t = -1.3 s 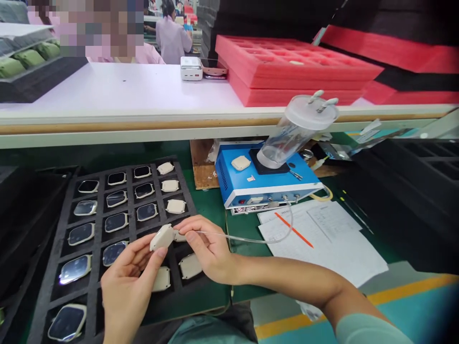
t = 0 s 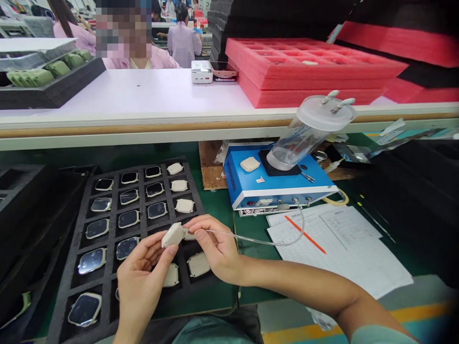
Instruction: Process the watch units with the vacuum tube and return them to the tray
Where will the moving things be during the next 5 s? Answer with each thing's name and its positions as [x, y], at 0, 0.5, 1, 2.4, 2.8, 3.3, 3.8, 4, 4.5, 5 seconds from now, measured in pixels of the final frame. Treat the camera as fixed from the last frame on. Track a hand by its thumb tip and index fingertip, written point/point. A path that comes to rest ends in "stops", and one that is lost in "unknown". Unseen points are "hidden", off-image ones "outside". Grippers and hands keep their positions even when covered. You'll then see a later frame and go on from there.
beige-backed watch unit: [173, 236] [172, 237] [162, 249] hidden hidden hidden hidden hidden hidden hidden
beige-backed watch unit: [157, 210] [157, 210] [157, 210] [173, 237] [174, 236] [174, 236] [175, 236] [172, 235] stops
left hand: [179, 242]/[169, 235] [178, 244]/[168, 235] [156, 241]/[160, 236] [177, 242]/[169, 231] [178, 242]/[169, 231] [179, 243]/[171, 233] [180, 244]/[173, 233] [180, 242]/[171, 231] stops

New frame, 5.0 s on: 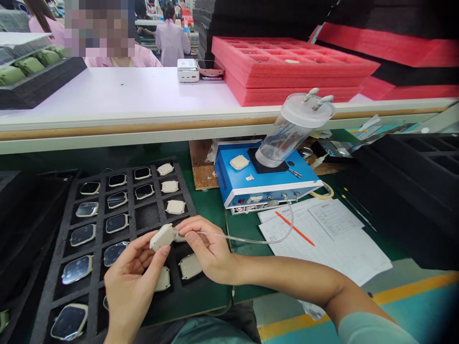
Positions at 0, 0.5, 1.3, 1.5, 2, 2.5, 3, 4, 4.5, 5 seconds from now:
clear vacuum tube: [248, 241] [248, 243] [244, 247] [244, 244] [250, 247] [249, 246] [248, 249] [246, 257] [242, 257] [239, 256]
beige-backed watch unit: [162, 237] [163, 239] [165, 241] [161, 240] [154, 230] [148, 217] stops
beige-backed watch unit: [145, 191] [145, 191] [145, 191] [145, 191] [145, 191] [145, 191] [145, 191] [164, 241] [171, 242] [171, 243]
left hand: [171, 244]/[158, 234] [171, 245]/[160, 236] [169, 250]/[163, 238] [170, 248]/[160, 236] [153, 236]/[146, 223] [155, 250]/[155, 233] [146, 230]/[150, 221] [162, 244]/[161, 233] [175, 250]/[170, 241] [175, 249]/[171, 239]
right hand: [187, 233]/[179, 238] [188, 235]/[179, 239] [188, 237]/[179, 242] [187, 236]/[178, 241] [190, 236]/[179, 242] [186, 241]/[177, 245] [186, 240]/[176, 246] [193, 242]/[182, 246] [190, 246]/[179, 251] [190, 246]/[177, 250]

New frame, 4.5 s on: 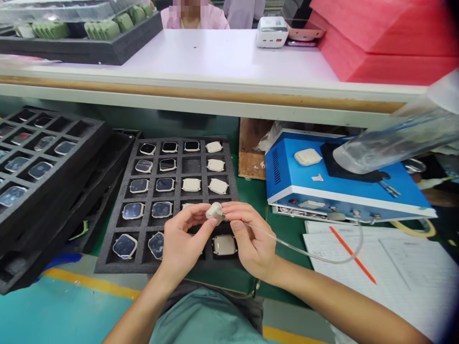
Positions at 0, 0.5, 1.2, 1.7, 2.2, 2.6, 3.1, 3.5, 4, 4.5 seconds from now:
clear vacuum tube: [301, 251] [298, 250] [298, 249] [301, 246] [307, 242] [306, 241] [308, 244] [308, 245] [311, 243] [308, 253]
beige-backed watch unit: [214, 211] [215, 212] [215, 212] [215, 210] [214, 206] [214, 206] [214, 208] [215, 208] [214, 207] [191, 166]
left hand: [217, 219]/[213, 210] [217, 219]/[213, 208] [217, 217]/[215, 206] [216, 216]/[215, 205] [219, 215]/[212, 202] [219, 216]/[212, 203] [220, 215]/[213, 203] [219, 216]/[215, 205] [222, 217]/[213, 204] [194, 140]/[198, 154]

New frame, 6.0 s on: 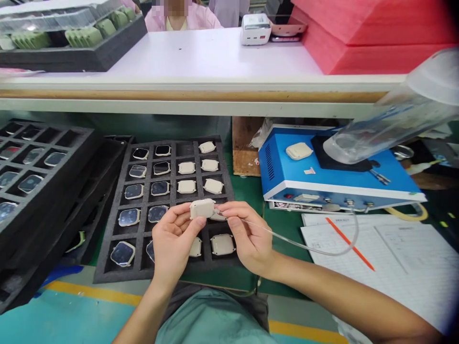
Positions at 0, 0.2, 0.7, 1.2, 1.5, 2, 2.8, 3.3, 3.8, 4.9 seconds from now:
clear vacuum tube: [298, 244] [297, 243] [296, 242] [298, 241] [304, 238] [303, 238] [303, 241] [303, 237] [302, 237] [307, 249]
beige-backed watch unit: [202, 209] [203, 209] [203, 209] [203, 209] [201, 206] [200, 206] [203, 208] [199, 206] [198, 207] [184, 149]
left hand: [207, 215]/[195, 206] [206, 216]/[194, 206] [207, 216]/[195, 207] [208, 216]/[195, 207] [205, 212]/[190, 203] [205, 213]/[190, 203] [208, 216]/[195, 206] [206, 213]/[190, 202] [203, 213]/[188, 202] [156, 233]/[161, 225]

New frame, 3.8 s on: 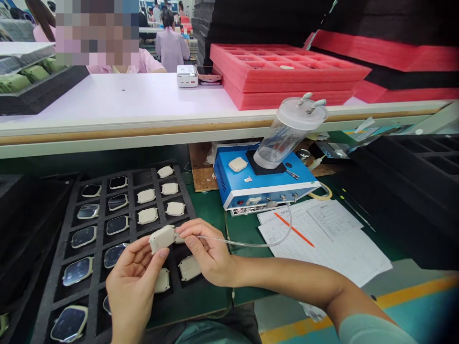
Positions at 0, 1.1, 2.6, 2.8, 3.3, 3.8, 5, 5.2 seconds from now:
clear vacuum tube: [247, 245] [251, 255] [247, 262] [246, 267] [241, 259] [242, 258] [247, 250] [249, 250]
beige-backed watch unit: [162, 239] [144, 179] stops
beige-backed watch unit: [107, 305] [107, 305] [154, 254] [162, 251] [172, 249] [173, 248] [173, 244] [173, 243]
left hand: [165, 245]/[150, 237] [114, 284]/[121, 271] [160, 251]/[158, 235] [166, 253]/[154, 231] [177, 258]/[171, 241] [178, 258]/[170, 241] [175, 251]/[166, 238] [174, 251]/[165, 238]
right hand: [188, 238]/[179, 241] [188, 245]/[181, 250] [194, 237]/[190, 233] [197, 247]/[189, 248] [197, 251]/[190, 248] [196, 251]/[190, 248] [195, 245]/[186, 243] [196, 245]/[186, 244]

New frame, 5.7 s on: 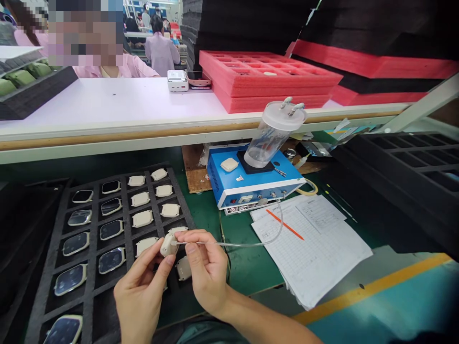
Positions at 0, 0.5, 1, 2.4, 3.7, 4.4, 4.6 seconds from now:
clear vacuum tube: [241, 245] [240, 245] [241, 245] [241, 246] [241, 259] stops
beige-backed watch unit: [169, 245] [169, 245] [169, 244] [169, 246] [112, 324] [107, 322] [107, 322]
left hand: [170, 252]/[161, 240] [169, 252]/[161, 241] [170, 252]/[161, 241] [173, 254]/[162, 241] [103, 324]/[123, 309] [104, 281]/[126, 258] [111, 277]/[126, 256]
right hand: [191, 244]/[182, 242] [191, 243]/[183, 242] [192, 243]/[182, 243] [192, 245]/[183, 243] [193, 250]/[187, 250] [189, 253]/[183, 248] [189, 251]/[182, 248]

